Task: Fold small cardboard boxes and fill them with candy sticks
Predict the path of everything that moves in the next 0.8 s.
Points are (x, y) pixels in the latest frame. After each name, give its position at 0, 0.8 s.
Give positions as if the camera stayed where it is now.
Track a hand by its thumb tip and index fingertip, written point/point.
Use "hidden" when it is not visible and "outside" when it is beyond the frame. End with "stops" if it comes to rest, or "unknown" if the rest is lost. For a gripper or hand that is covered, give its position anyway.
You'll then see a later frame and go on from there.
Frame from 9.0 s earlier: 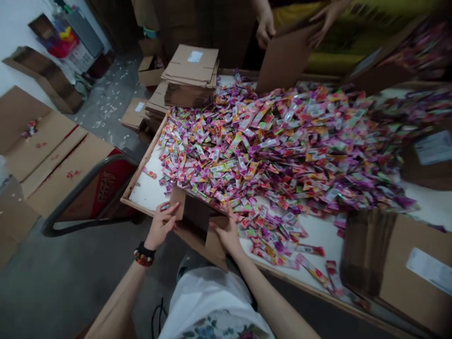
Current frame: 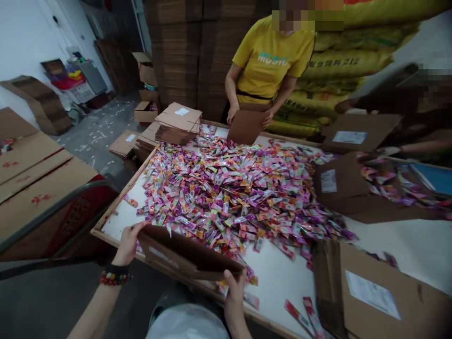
left hand: (150, 221)/(154, 222) (176, 272)/(187, 227)
right hand: (224, 269)/(229, 257) (192, 295)/(185, 245)

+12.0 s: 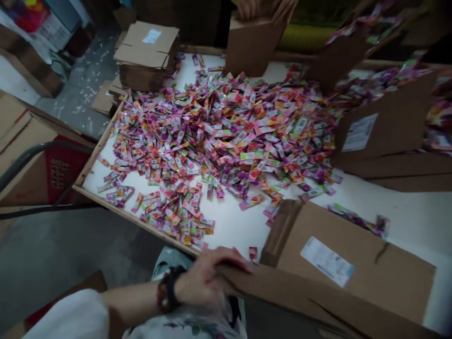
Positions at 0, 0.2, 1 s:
small brown cardboard box: (328, 306) (196, 249) (153, 229)
left hand: (237, 292)/(250, 272) (100, 241)/(129, 215) (118, 227)/(125, 237)

